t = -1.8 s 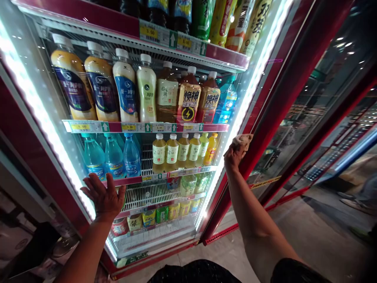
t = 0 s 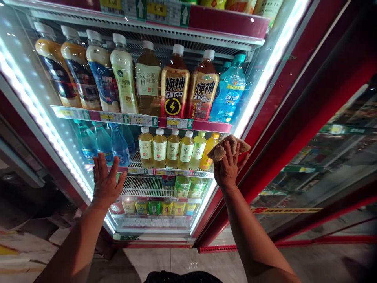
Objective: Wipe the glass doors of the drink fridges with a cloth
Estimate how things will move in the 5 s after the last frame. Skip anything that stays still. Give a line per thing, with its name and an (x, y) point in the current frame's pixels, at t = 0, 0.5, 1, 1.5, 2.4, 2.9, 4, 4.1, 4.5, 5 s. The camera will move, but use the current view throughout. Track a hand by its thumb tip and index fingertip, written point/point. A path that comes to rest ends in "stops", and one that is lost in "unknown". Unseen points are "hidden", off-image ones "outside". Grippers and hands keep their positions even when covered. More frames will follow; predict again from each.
brown cleaning cloth: (229, 148) (225, 147) (218, 146) (211, 144) (187, 146) (176, 147) (142, 151) (140, 146) (119, 144) (89, 136)
left hand: (126, 173)/(117, 158) (120, 174)/(114, 159) (114, 175)/(106, 160) (108, 176)/(97, 161) (92, 174)/(78, 158) (89, 175)/(73, 158) (81, 176)/(58, 161) stops
right hand: (214, 160)/(213, 149) (209, 160)/(208, 151) (203, 160)/(201, 150) (197, 159)/(194, 150) (174, 160)/(170, 150) (164, 161)/(159, 152) (138, 164)/(126, 156) (134, 161)/(122, 152) (117, 159)/(100, 150) (90, 154)/(72, 146)

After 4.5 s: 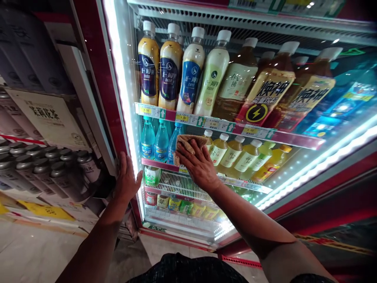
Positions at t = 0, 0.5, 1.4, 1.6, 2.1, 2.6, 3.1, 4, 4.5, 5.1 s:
brown cleaning cloth: (190, 146) (164, 135) (125, 114) (118, 137) (118, 108) (136, 103) (173, 120) (212, 147) (225, 152) (255, 150)
left hand: (142, 171)/(128, 154) (141, 171)/(128, 155) (142, 173)/(127, 158) (142, 173)/(127, 159) (144, 162)/(121, 146) (142, 158)/(125, 140) (143, 157)/(124, 140) (157, 155)/(142, 135) (181, 158)/(173, 138) (188, 159)/(182, 140)
right hand: (185, 161)/(175, 150) (163, 153)/(151, 144) (126, 135)/(111, 127) (120, 148)/(111, 145) (120, 123)/(109, 120) (139, 127)/(124, 122) (174, 142)/(161, 135) (210, 159)/(199, 150) (224, 165)/(213, 157) (245, 166)/(235, 156)

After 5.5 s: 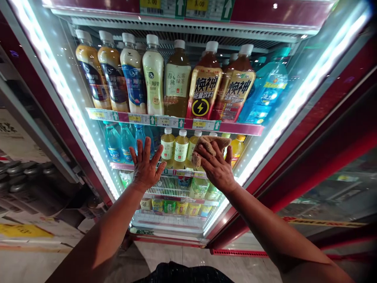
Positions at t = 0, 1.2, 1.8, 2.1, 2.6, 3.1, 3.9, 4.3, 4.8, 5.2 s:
brown cleaning cloth: (210, 148) (248, 150) (254, 159) (277, 154) (289, 147) (293, 144) (288, 137) (274, 141) (261, 140) (246, 137)
left hand: (164, 162)/(162, 146) (180, 167)/(178, 151) (184, 167)/(184, 152) (192, 168)/(191, 152) (197, 169)/(198, 152) (197, 168)/(198, 152) (198, 169)/(202, 155) (196, 170)/(201, 156) (185, 162)/(181, 144) (179, 163)/(178, 146)
right hand: (202, 163)/(193, 155) (230, 163)/(231, 150) (239, 169)/(245, 156) (255, 166)/(268, 153) (268, 159)/(286, 145) (269, 155)/(288, 140) (263, 150)/(280, 134) (248, 154)/(262, 137) (239, 153)/(250, 136) (226, 149)/(231, 132)

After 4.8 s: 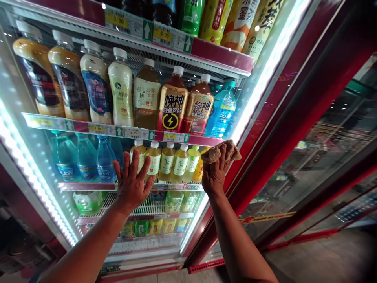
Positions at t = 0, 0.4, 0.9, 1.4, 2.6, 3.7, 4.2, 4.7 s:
brown cleaning cloth: (221, 153) (209, 150) (196, 150) (188, 149) (154, 147) (118, 138) (85, 140) (61, 138)
left hand: (155, 175)/(150, 157) (150, 178)/(147, 160) (125, 176)/(119, 159) (109, 177)/(102, 161) (87, 180)/(77, 164) (50, 183)/(21, 166) (47, 185)/(1, 168) (45, 184)/outside
right hand: (206, 164)/(213, 149) (194, 161)/(197, 146) (182, 163)/(182, 149) (172, 164)/(172, 148) (144, 164)/(134, 153) (110, 159)/(93, 146) (85, 160)/(59, 147) (60, 160)/(28, 148)

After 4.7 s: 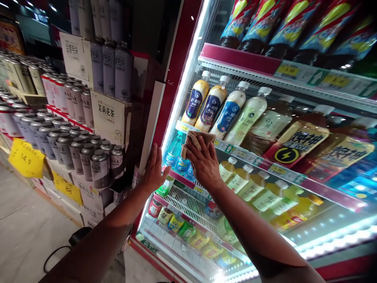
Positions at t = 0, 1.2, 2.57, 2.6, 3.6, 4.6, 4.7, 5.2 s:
brown cleaning cloth: (199, 143) (167, 124) (185, 119) (187, 118) (220, 142) (263, 165) (279, 163) (303, 175)
left hand: (170, 166)/(161, 148) (170, 169)/(159, 149) (172, 157)/(161, 137) (172, 157)/(161, 137) (180, 154)/(172, 133) (187, 152)/(180, 130) (187, 153)/(179, 130) (202, 158)/(192, 133)
right hand: (191, 156)/(183, 144) (162, 136)/(155, 129) (182, 136)/(170, 123) (182, 136)/(172, 123) (213, 156)/(206, 141) (252, 180)/(246, 165) (259, 180)/(255, 164) (279, 190)/(277, 173)

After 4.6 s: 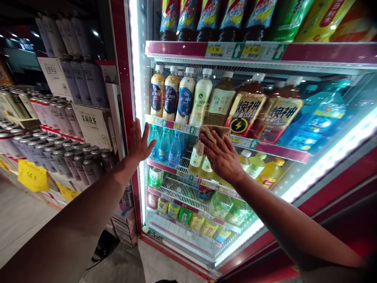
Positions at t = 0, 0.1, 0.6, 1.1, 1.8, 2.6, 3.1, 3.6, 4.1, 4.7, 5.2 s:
brown cleaning cloth: (213, 137) (223, 132) (243, 139) (258, 149) (305, 154) (351, 169) outside outside (375, 142) (333, 148) (321, 147)
left hand: (156, 141)/(148, 123) (156, 141)/(147, 123) (167, 143)/(156, 123) (178, 147)/(173, 127) (178, 146)/(170, 128) stops
right hand: (208, 152)/(198, 140) (213, 151)/(204, 137) (229, 156)/(222, 141) (246, 164)/(240, 148) (278, 170)/(282, 152) (316, 179)/(340, 161) (333, 171)/(368, 151) (341, 155)/(371, 133) (321, 156)/(333, 135) (295, 160)/(302, 140) (284, 160)/(289, 142)

